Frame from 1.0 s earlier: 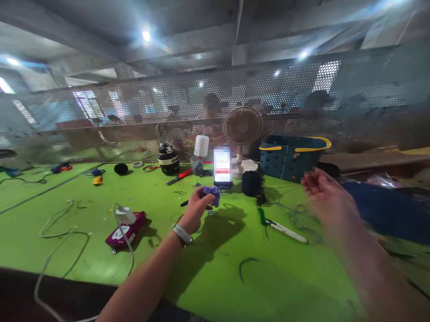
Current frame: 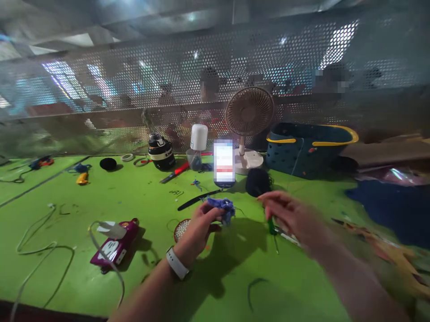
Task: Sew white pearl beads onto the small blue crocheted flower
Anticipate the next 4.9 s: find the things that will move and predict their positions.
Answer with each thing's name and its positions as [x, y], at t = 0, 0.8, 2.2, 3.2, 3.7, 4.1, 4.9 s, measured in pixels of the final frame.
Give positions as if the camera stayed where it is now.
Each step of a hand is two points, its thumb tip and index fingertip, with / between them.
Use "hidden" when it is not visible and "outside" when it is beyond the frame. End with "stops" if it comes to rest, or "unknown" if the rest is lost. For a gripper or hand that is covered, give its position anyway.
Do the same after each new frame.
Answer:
small blue crocheted flower: [223, 207] [225, 208] [229, 211] [226, 210] [214, 202] [217, 203] [228, 210]
threaded sewing needle: [257, 199] [242, 216] [244, 211] [244, 214] hidden hidden [242, 209]
left hand: [224, 210]/[222, 205] [225, 211]/[224, 206] [232, 214]/[229, 207] [230, 217]/[228, 208] [217, 206]/[215, 199] [220, 206]/[218, 199] [231, 214]/[227, 207]
right hand: [260, 208]/[255, 205] [246, 221]/[239, 220] [248, 209]/[247, 208] [262, 207]/[257, 213] [386, 166]/[386, 182] unknown

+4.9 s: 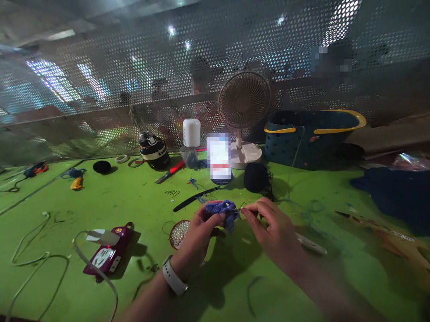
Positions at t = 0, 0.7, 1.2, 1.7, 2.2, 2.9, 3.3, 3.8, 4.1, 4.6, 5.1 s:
small blue crocheted flower: [223, 210] [215, 205] [213, 203] [218, 205] [218, 206] [223, 211] [221, 209] [225, 212] [223, 210] [227, 212] [226, 211]
white thread snips: [309, 243] [303, 239] [301, 237] [272, 232] [246, 216] [249, 216] [246, 219] [251, 213] [246, 222] [245, 220] [248, 223]
threaded sewing needle: [237, 209] [249, 211] hidden hidden hidden hidden hidden hidden hidden hidden hidden
left hand: [227, 214]/[223, 206] [220, 207]/[214, 200] [218, 206]/[213, 199] [219, 207]/[214, 204] [220, 208]/[217, 205] [229, 215]/[224, 208] [224, 211]/[221, 209] [230, 215]/[224, 208] [225, 211]/[221, 210] [230, 217]/[228, 212] [233, 217]/[229, 214]
right hand: [245, 210]/[245, 215] [252, 211]/[250, 217] [308, 241]/[294, 234] [269, 213]/[263, 220] [246, 220]/[240, 206] [236, 219]/[239, 212] [244, 220]/[242, 222] [246, 215]/[243, 218] [242, 225]/[241, 227] [237, 220]/[238, 230] [237, 224]/[237, 234]

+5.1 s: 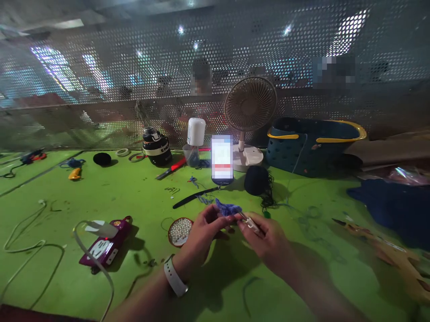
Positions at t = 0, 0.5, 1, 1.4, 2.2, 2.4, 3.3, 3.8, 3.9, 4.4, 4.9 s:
small blue crocheted flower: [228, 210] [229, 213] [232, 219] [235, 225] [238, 229] [237, 226] [233, 218] [232, 218] [236, 220] [237, 226] [233, 226]
white thread snips: [250, 223] [251, 219] [250, 227] [257, 210] [260, 206] [258, 217] [245, 234] [247, 235] [255, 228] [261, 219] [253, 227]
left hand: [234, 216]/[229, 214] [229, 216]/[226, 215] [229, 217]/[227, 218] [238, 232]/[235, 215] [242, 226]/[236, 222] [239, 222]/[233, 219] [237, 218]/[230, 217] [236, 217]/[231, 218] [237, 217]/[234, 218] [240, 226]/[235, 220] [239, 232]/[236, 221]
right hand: [238, 224]/[237, 234] [237, 223]/[239, 225] [236, 237]/[229, 216] [241, 212]/[240, 216] [244, 209]/[240, 209] [245, 225]/[243, 221] [251, 235]/[237, 228] [240, 238]/[231, 232] [244, 233]/[241, 240] [247, 224]/[247, 233] [240, 233]/[237, 229]

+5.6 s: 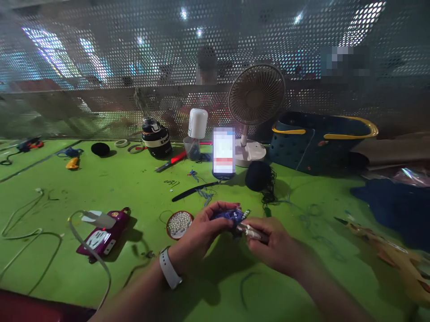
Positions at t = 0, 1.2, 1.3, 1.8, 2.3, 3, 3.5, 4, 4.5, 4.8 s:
small blue crocheted flower: [231, 217] [231, 210] [228, 209] [224, 206] [222, 206] [210, 195] [210, 196] [218, 202] [220, 205] [221, 205]
white thread snips: [252, 233] [240, 245] [238, 248] [237, 253] stops
threaded sewing needle: hidden hidden hidden hidden [245, 207] [283, 188] [270, 190] [257, 192] [240, 215] [240, 217]
left hand: [235, 224]/[237, 208] [231, 211]/[228, 200] [231, 212]/[227, 199] [228, 211]/[226, 195] [228, 210]/[226, 195] [215, 197]/[211, 185] [216, 198]/[212, 186] [223, 205]/[221, 191] [225, 207]/[222, 192] [226, 209]/[224, 193]
right hand: [251, 241]/[251, 247] [237, 251]/[227, 242] [236, 255]/[228, 250] [243, 215]/[240, 207] [248, 212]/[248, 215] [296, 184]/[291, 185] [347, 178]/[346, 177] [262, 210]/[254, 208] [244, 220]/[236, 220] [245, 222]/[235, 219]

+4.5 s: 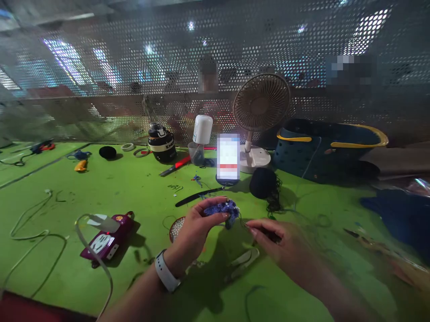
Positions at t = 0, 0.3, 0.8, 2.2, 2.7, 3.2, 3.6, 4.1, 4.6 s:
small blue crocheted flower: [224, 212] [226, 213] [230, 216] [235, 222] [232, 219] [233, 219] [233, 218] [229, 217] [230, 221]
left hand: [230, 215]/[226, 199] [231, 217]/[228, 200] [231, 218]/[232, 202] [237, 225]/[240, 208] [234, 223]/[236, 205] [234, 222]/[235, 205] [237, 223]/[237, 205] [241, 224]/[236, 207] [244, 230]/[241, 213]
right hand: [249, 230]/[240, 228] [251, 231]/[240, 228] [251, 229]/[243, 228] [251, 229]/[243, 230] [256, 225]/[253, 230] [257, 228]/[253, 231] [248, 222]/[250, 225] [240, 228]/[237, 224] [240, 225]/[240, 233]

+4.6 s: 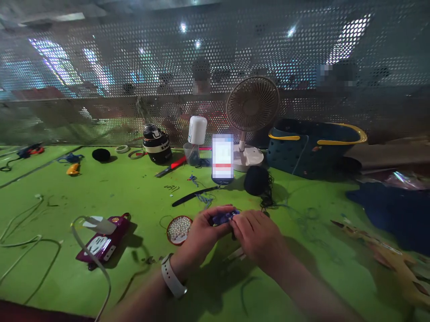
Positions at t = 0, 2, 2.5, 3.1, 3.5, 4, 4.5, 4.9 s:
small blue crocheted flower: [225, 217] [219, 208] [226, 212] [234, 210] [236, 216] [239, 216] [238, 227] [234, 219]
left hand: [238, 224]/[235, 209] [225, 210]/[223, 197] [231, 219]/[230, 198] [234, 222]/[231, 202] [235, 221]/[230, 208] [236, 223]/[231, 211] [245, 240]/[243, 218] [239, 230]/[232, 214]
right hand: [235, 220]/[234, 228] [274, 199]/[265, 195] [233, 213]/[233, 221] [242, 217]/[244, 223] [243, 214]/[243, 212] [260, 204]/[251, 209] [244, 217]/[241, 213] [251, 218]/[239, 217]

